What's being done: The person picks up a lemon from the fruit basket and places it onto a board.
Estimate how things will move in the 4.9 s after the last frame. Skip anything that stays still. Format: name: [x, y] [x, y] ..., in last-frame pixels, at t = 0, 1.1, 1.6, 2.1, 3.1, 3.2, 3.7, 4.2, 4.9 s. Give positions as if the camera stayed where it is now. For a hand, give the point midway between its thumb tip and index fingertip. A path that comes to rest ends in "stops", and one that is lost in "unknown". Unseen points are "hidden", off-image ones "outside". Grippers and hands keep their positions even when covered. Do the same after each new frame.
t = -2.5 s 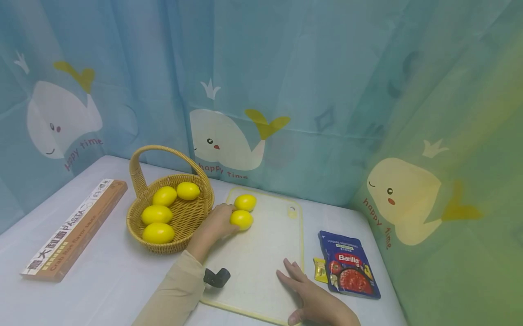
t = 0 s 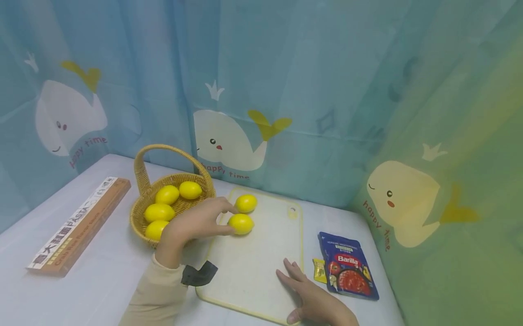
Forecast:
yellow lemon: [157, 231] [162, 231] [170, 231] [176, 231] [186, 224] [187, 223] [189, 222] [187, 219] [184, 216]
left hand: [245, 223] [181, 223] [182, 228] [189, 230] [201, 222] [202, 221] [204, 219] [202, 216] [199, 213]

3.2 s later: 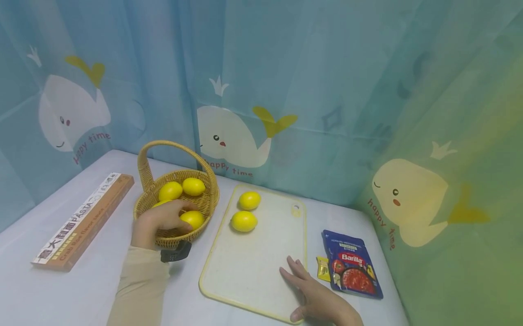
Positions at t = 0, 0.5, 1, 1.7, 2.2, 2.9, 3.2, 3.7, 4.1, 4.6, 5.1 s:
yellow lemon: [190, 220] [192, 219] [190, 216] [187, 213] [189, 211] [207, 217] [218, 221] [233, 229] [234, 236] stops
left hand: [206, 218] [207, 217] [206, 213] [202, 211] [202, 209] [221, 215] [231, 220] [243, 228] [246, 236] stops

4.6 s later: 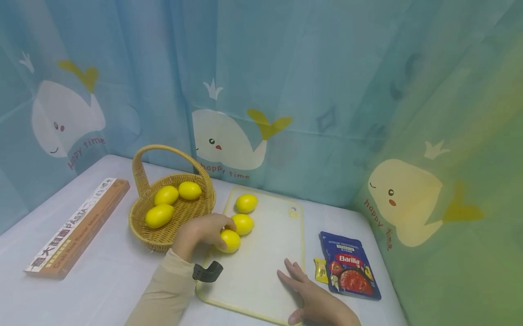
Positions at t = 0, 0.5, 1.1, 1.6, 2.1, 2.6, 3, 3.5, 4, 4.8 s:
left hand: [240, 241] [241, 239] [243, 237] [244, 236] [245, 236] [244, 237] [244, 237] [240, 229] [207, 218] [184, 207]

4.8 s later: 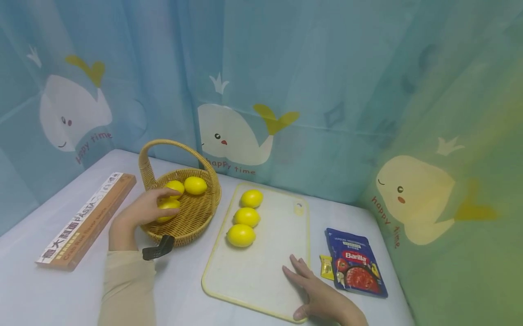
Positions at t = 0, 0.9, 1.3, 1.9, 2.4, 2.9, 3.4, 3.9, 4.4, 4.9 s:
yellow lemon: [168, 210] [183, 214] [186, 213] [190, 205] [191, 205] [190, 203] [186, 200] [184, 201] [191, 209] [214, 216]
left hand: [190, 202] [199, 211] [201, 210] [202, 203] [203, 203] [201, 201] [198, 198] [196, 199] [203, 209] [226, 216]

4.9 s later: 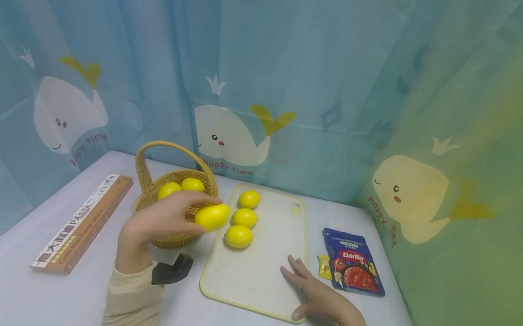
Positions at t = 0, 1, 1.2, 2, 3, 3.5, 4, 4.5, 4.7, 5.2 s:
yellow lemon: [212, 217] [268, 233] [272, 236] [272, 240] [269, 241] stops
left hand: [223, 217] [278, 235] [283, 238] [281, 240] [280, 242] [280, 239] [280, 240] [282, 236] [284, 234] [280, 231]

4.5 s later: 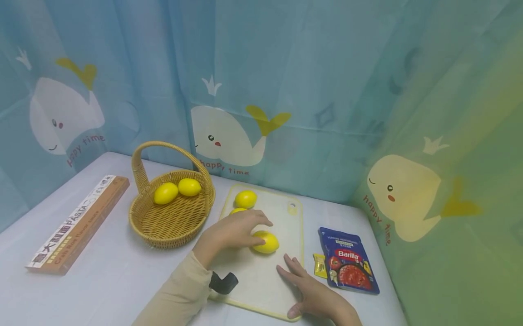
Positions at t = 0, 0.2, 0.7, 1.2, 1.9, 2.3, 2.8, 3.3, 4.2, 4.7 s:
yellow lemon: [166, 193] [166, 193] [166, 193] [166, 193] [166, 193] [166, 193] [167, 192] [170, 194] [174, 203] [172, 201]
left hand: [278, 235] [280, 233] [275, 230] [229, 200] [174, 174] [179, 179] [186, 183] [188, 192] [189, 200] [188, 199]

